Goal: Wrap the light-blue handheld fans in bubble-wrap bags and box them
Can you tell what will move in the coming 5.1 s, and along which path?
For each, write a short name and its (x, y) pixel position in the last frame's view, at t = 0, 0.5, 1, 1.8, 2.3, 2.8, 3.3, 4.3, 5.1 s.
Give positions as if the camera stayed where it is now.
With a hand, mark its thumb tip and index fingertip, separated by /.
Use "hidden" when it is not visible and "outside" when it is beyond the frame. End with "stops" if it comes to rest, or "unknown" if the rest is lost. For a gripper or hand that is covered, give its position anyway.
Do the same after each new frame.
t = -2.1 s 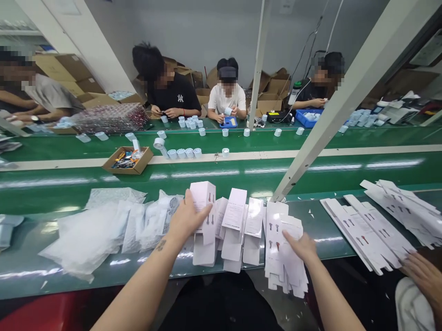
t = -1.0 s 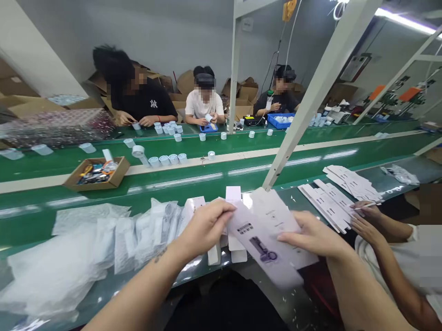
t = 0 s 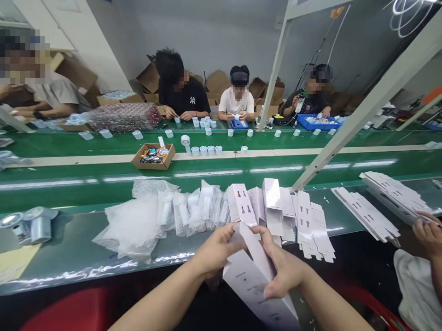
white printed fan box: (257, 280) (249, 273) (268, 274) (292, 225) (258, 193) stops
white printed fan box: (312, 225) (312, 225) (312, 225) (312, 225) (310, 224) (350, 206) (330, 242) (326, 250) (316, 251)
left hand: (252, 244)/(252, 232) (242, 254)/(248, 232) (270, 265)/(279, 251) (300, 215)/(279, 193) (275, 184)/(264, 179) (325, 209)/(335, 211) (312, 219)/(304, 210) (314, 222)/(305, 201) (303, 235)/(293, 221)
right hand: (267, 303)/(249, 229) (260, 297)/(257, 273) (266, 295)/(278, 250) (325, 203)/(318, 208) (307, 213)/(319, 212) (357, 209)/(354, 206) (330, 245)/(322, 248) (357, 280)/(295, 216) (316, 270)/(303, 248)

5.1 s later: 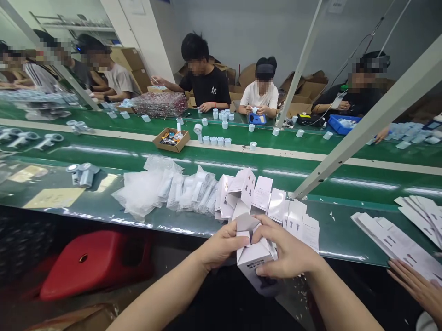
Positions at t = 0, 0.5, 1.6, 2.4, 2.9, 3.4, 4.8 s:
white printed fan box: (254, 255) (243, 260) (204, 186) (208, 183) stops
white printed fan box: (304, 230) (304, 230) (300, 240) (315, 240) (270, 270) hidden (260, 268)
left hand: (252, 236)/(255, 222) (243, 250)/(248, 220) (210, 185)/(194, 176) (290, 242)/(303, 236) (262, 243)/(260, 228) (250, 245)/(258, 224) (265, 267)/(271, 233)
right hand: (258, 275)/(252, 249) (241, 276)/(248, 231) (301, 223)/(320, 236) (341, 234)/(350, 227) (265, 262)/(259, 256) unknown

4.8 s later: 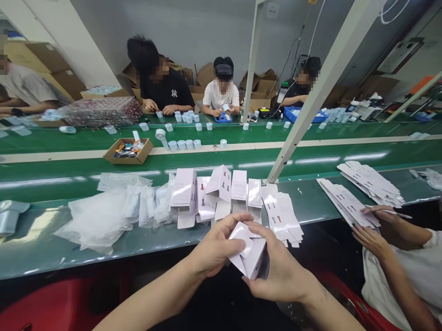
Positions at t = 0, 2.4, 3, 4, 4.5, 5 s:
white printed fan box: (247, 250) (255, 185) stops
white printed fan box: (282, 217) (239, 279) (254, 243) (275, 244) (292, 227) (297, 207)
left hand: (250, 246)/(250, 217) (232, 239)/(241, 216) (248, 221)/(253, 225) (279, 242)/(270, 220) (291, 255)/(277, 203) (298, 240)/(281, 182)
right hand: (250, 274)/(250, 226) (261, 317)/(241, 231) (259, 262)/(254, 235) (272, 267)/(277, 218) (288, 254)/(295, 204) (302, 235)/(306, 184)

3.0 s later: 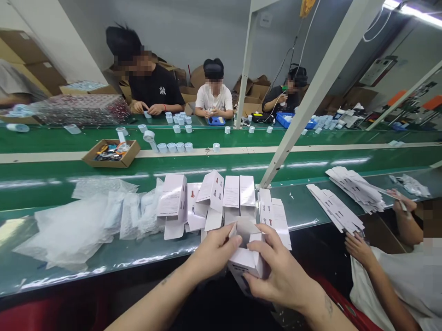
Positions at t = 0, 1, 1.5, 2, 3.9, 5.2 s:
white printed fan box: (247, 257) (267, 259) (284, 240) (289, 219) (264, 213) (231, 185)
white printed fan box: (275, 217) (275, 217) (275, 217) (275, 217) (275, 217) (291, 218)
left hand: (241, 233)/(245, 237) (272, 256)/(263, 230) (285, 271)/(270, 212) (291, 252)/(274, 191) (250, 207)/(248, 192) (285, 241)/(292, 224)
right hand: (251, 276)/(246, 248) (265, 282)/(271, 229) (282, 267)/(288, 213) (296, 247)/(298, 193) (285, 211)/(274, 217) (302, 206)/(304, 204)

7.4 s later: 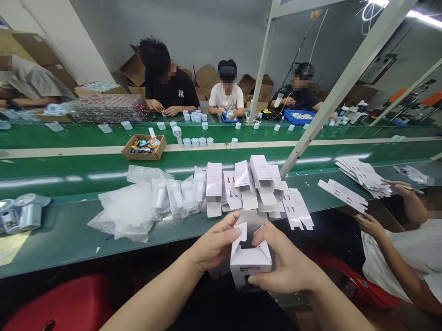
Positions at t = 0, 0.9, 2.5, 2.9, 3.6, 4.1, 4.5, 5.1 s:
white printed fan box: (250, 255) (287, 258) (231, 176) stops
white printed fan box: (298, 208) (298, 208) (311, 224) (229, 256) (170, 230) (136, 214) (118, 223) (106, 232)
left hand: (242, 231)/(251, 214) (299, 250)/(290, 224) (295, 208)/(298, 207) (204, 234)/(201, 219) (32, 227)/(60, 201) (94, 199)/(106, 190) (21, 195)/(92, 179) (50, 215)/(88, 204)
right hand: (256, 278)/(254, 249) (297, 281)/(297, 227) unknown

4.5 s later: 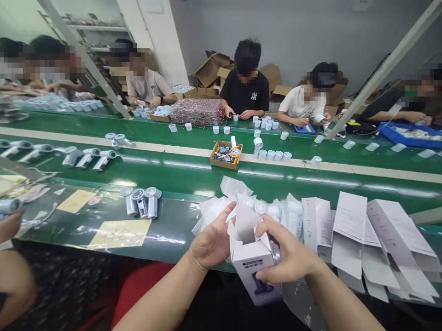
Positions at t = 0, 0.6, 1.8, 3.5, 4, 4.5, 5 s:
white printed fan box: (254, 259) (236, 266) (299, 254) (293, 206) (280, 221) (259, 208) (259, 208)
light-blue handheld fan: hidden hidden hidden hidden hidden (165, 199) (251, 252)
left hand: (221, 233)/(239, 206) (232, 254)/(242, 238) (293, 256)/(271, 209) (231, 210)/(227, 211) (210, 215)/(212, 212) (171, 204)/(169, 215) (211, 228)/(213, 231)
right hand: (259, 275)/(256, 243) (232, 281)/(244, 240) (325, 221)/(328, 207) (295, 223)/(298, 218) (286, 254)/(275, 247) (228, 245)/(226, 247) (249, 242)/(250, 241)

